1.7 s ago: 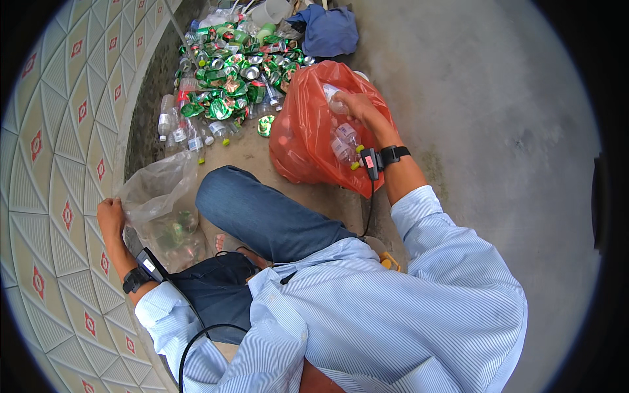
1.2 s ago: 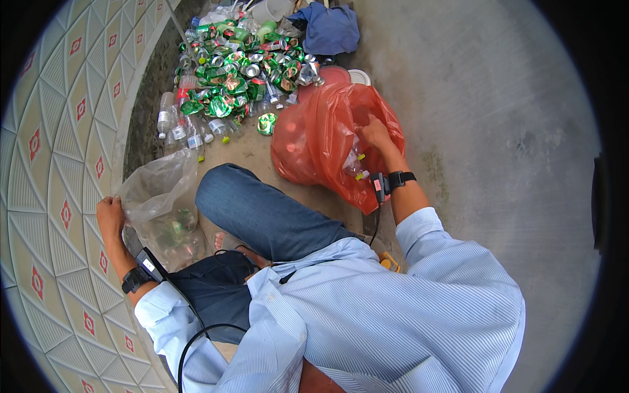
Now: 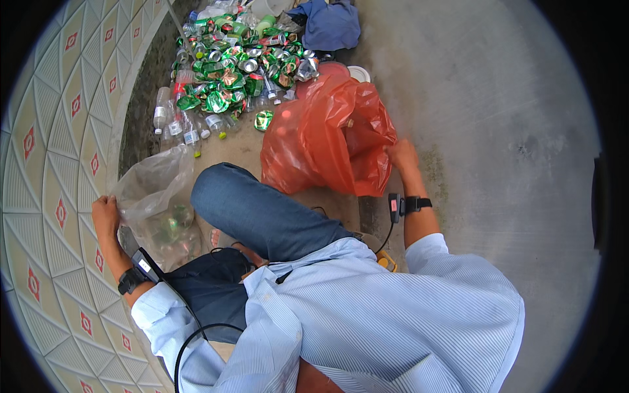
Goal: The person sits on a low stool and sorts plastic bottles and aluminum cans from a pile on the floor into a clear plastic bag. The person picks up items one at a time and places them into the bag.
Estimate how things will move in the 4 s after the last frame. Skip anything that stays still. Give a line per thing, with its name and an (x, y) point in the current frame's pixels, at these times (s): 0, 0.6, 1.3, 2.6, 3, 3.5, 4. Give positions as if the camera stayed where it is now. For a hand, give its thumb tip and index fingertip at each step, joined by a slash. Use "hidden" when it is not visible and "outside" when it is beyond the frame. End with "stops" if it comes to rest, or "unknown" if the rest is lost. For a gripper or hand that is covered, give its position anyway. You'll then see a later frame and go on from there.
red plastic bag: (327, 138) (320, 108) (339, 108) stops
clear plastic bag: (159, 206) (158, 206) (159, 206) (152, 193) (156, 189) (155, 193) (153, 200)
flattened green can: (263, 120) (263, 120) (263, 120) (263, 120) (261, 125) (229, 122) (145, 183)
left hand: (111, 196)/(111, 204) (112, 194)/(112, 202) (113, 195)/(113, 202) (118, 196)/(117, 202) (130, 206)/(130, 221) (127, 203)/(129, 213) (123, 193)/(126, 203)
right hand: (378, 142)/(390, 147) (403, 79)/(403, 79) (346, 103)/(357, 83) (266, 126)/(270, 126) (272, 123)/(281, 120) (235, 116)/(243, 117) (175, 176)/(166, 160)

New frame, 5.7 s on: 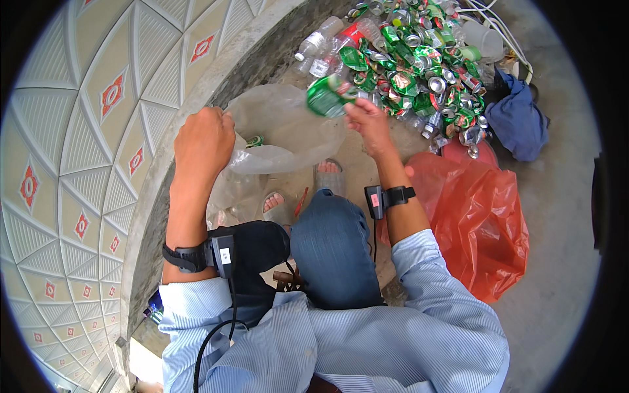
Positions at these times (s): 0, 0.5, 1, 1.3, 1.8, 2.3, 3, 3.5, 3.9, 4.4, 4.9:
clear plastic bag: (275, 142) (261, 150) (272, 136) (279, 133) (280, 140) (268, 144) (248, 150) (247, 144) (252, 145) (262, 144) (258, 143)
crushed green can: (327, 97) (268, 143) (268, 143) (268, 143) (268, 143) hidden hidden hidden hidden hidden hidden
crushed green can: (354, 59) (354, 59) (353, 58) (354, 63) (366, 88) (301, 123) (270, 143) (270, 143) hidden hidden hidden
clear bottle with white-blue label and yellow cap: (331, 86) (331, 86) (331, 86) (331, 86) (331, 86) (331, 86) (331, 86) (328, 91) (357, 89) (415, 125) (510, 256)
left hand: (227, 114)/(219, 127) (202, 134)/(195, 144) (217, 131)/(208, 148) (225, 132)/(215, 146) (233, 131)/(222, 141) (233, 129)/(224, 136) (177, 140)/(170, 150) (173, 142)/(168, 155) (188, 134)/(181, 142) (210, 117)/(206, 126) (210, 110)/(207, 118)
right hand: (352, 106)/(352, 100) (344, 109)/(345, 109) (355, 67)/(352, 73) (358, 73)/(355, 78) (374, 98)/(372, 104) (328, 122)/(328, 116) (344, 116)/(347, 119) (316, 108)/(323, 113) (358, 99)/(353, 104) (439, 158)/(427, 150) (512, 270)/(514, 268)

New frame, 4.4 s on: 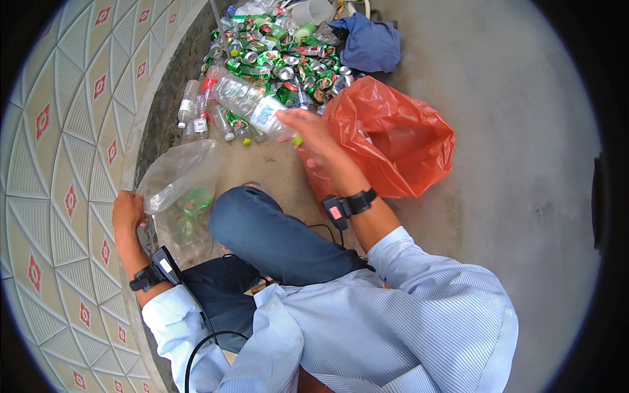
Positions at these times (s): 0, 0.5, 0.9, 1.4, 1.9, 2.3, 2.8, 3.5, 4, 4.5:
red plastic bag: (385, 138) (385, 138) (368, 143) (369, 146) (364, 147) (375, 140) stops
clear plastic bag: (182, 195) (180, 197) (180, 199) (180, 200) (178, 200) (175, 201) (176, 186) (175, 190) (173, 192) (169, 200)
clear bottle with white-blue label and yellow cap: (255, 108) (413, 126) (389, 147) hidden hidden hidden hidden hidden hidden hidden
crushed green and silver can: (239, 125) (239, 125) (239, 125) (239, 125) (239, 125) (239, 125) (237, 119) (190, 153) hidden hidden
left hand: (138, 194)/(140, 203) (137, 190)/(139, 199) (137, 191)/(140, 200) (137, 191)/(140, 201) (134, 196)/(137, 206) (135, 208)/(138, 219) (145, 209)/(144, 222) (150, 201)/(148, 212) (126, 187)/(128, 190) (124, 197)/(120, 200)
right hand: (282, 112)/(280, 117) (427, 133)/(434, 133) (414, 146)/(431, 137) (407, 152)/(409, 132) (388, 130)/(399, 107) (252, 151)/(258, 141) (239, 129)/(246, 118) (208, 155)/(205, 149) (211, 197)/(205, 197) (216, 125)/(207, 129)

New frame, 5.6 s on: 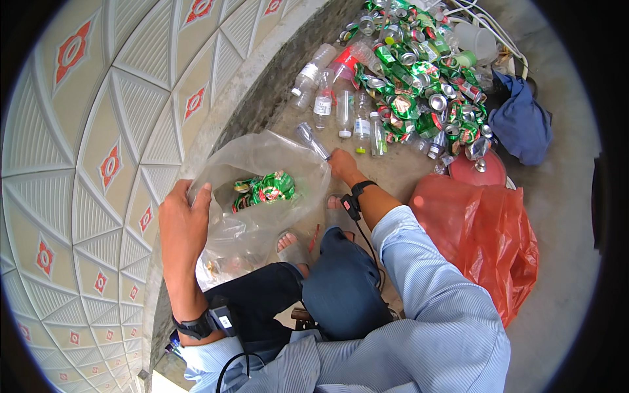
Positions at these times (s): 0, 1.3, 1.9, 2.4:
red plastic bag: (480, 238) (480, 238) (469, 247) (471, 249)
small clear bottle with dark label: (313, 141) (520, 278) hidden hidden
left hand: (206, 188)/(195, 187) (221, 160)/(206, 164) stops
right hand: (326, 165)/(333, 160) (538, 272)/(537, 275) (496, 256)/(490, 249) (510, 248)/(508, 238)

